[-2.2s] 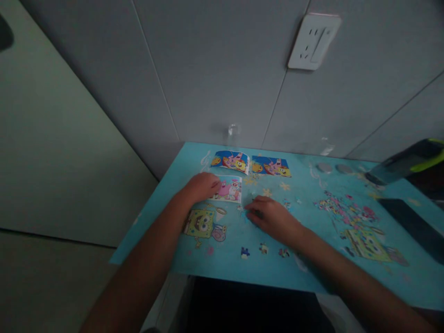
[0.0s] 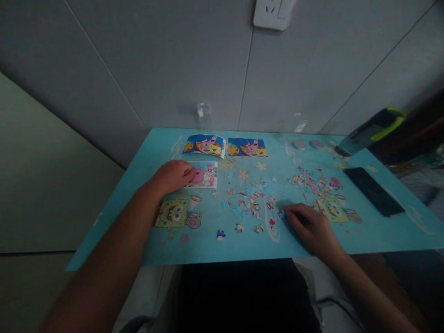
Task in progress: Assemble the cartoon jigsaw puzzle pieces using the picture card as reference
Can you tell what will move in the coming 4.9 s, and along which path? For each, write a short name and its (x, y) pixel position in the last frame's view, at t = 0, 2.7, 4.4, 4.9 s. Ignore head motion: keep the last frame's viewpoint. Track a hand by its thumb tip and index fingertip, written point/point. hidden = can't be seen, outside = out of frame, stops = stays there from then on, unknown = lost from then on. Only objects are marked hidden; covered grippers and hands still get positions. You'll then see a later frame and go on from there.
right hand: (289, 216)/(283, 212) (337, 206)/(326, 191) (335, 206)/(325, 196) (335, 206)/(326, 196)

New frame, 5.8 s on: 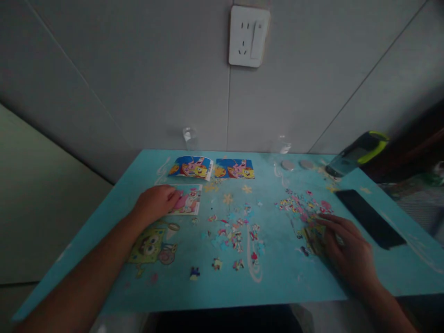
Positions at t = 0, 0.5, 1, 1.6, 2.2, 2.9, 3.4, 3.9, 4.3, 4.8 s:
left hand: (182, 193)/(172, 202) (181, 198)/(178, 201) (192, 213)/(200, 208) (203, 214)/(213, 206) (203, 215)/(213, 207) (217, 290)/(226, 274) outside/(213, 321) (169, 278)/(177, 260) (175, 280)/(182, 260) (174, 281)/(183, 263)
right hand: (325, 231)/(316, 221) (217, 212)/(208, 205) (219, 216)/(210, 208) (222, 216)/(211, 209) (224, 215)/(213, 205) (227, 208)/(215, 201) (278, 245)/(267, 239) (292, 259)/(284, 250) (245, 249)/(242, 240) (241, 238)/(239, 234)

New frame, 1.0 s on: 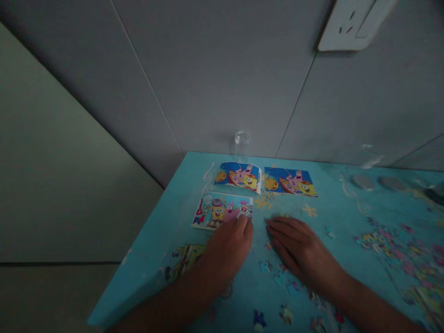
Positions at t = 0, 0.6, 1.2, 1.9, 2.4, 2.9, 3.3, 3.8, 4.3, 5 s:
left hand: (242, 231)/(249, 226) (258, 237)/(268, 228) (259, 238)/(269, 229) outside outside (227, 316)/(236, 296) (232, 318)/(241, 296) (232, 320)/(242, 299) stops
right hand: (277, 242)/(265, 229) (281, 243)/(267, 231) (282, 240)/(268, 225) (292, 236)/(277, 226) (383, 312)/(362, 297) outside/(381, 315) (323, 302)/(313, 284) (311, 280)/(304, 271) (342, 288)/(324, 275) (362, 298)/(348, 284)

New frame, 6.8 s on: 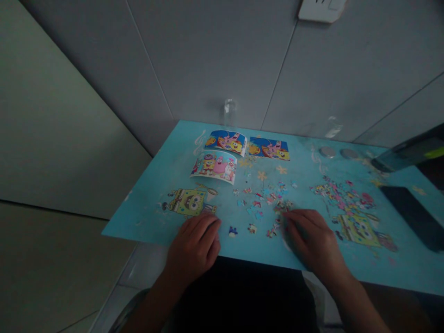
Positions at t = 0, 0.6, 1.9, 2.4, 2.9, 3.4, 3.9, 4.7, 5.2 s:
right hand: (291, 225)/(284, 215) (298, 227)/(291, 218) (282, 251)/(273, 243) (276, 246)/(276, 247) (291, 238)/(284, 230) (293, 227)/(286, 219) stops

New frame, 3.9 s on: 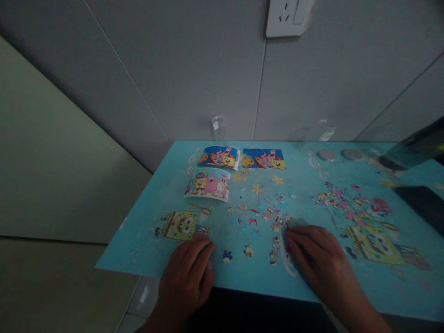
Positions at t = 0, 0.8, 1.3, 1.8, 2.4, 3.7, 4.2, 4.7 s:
right hand: (293, 247)/(285, 236) (293, 246)/(285, 237) (293, 247)/(284, 238) (295, 246)/(285, 238) (295, 195)/(289, 189) (298, 193)/(292, 193) stops

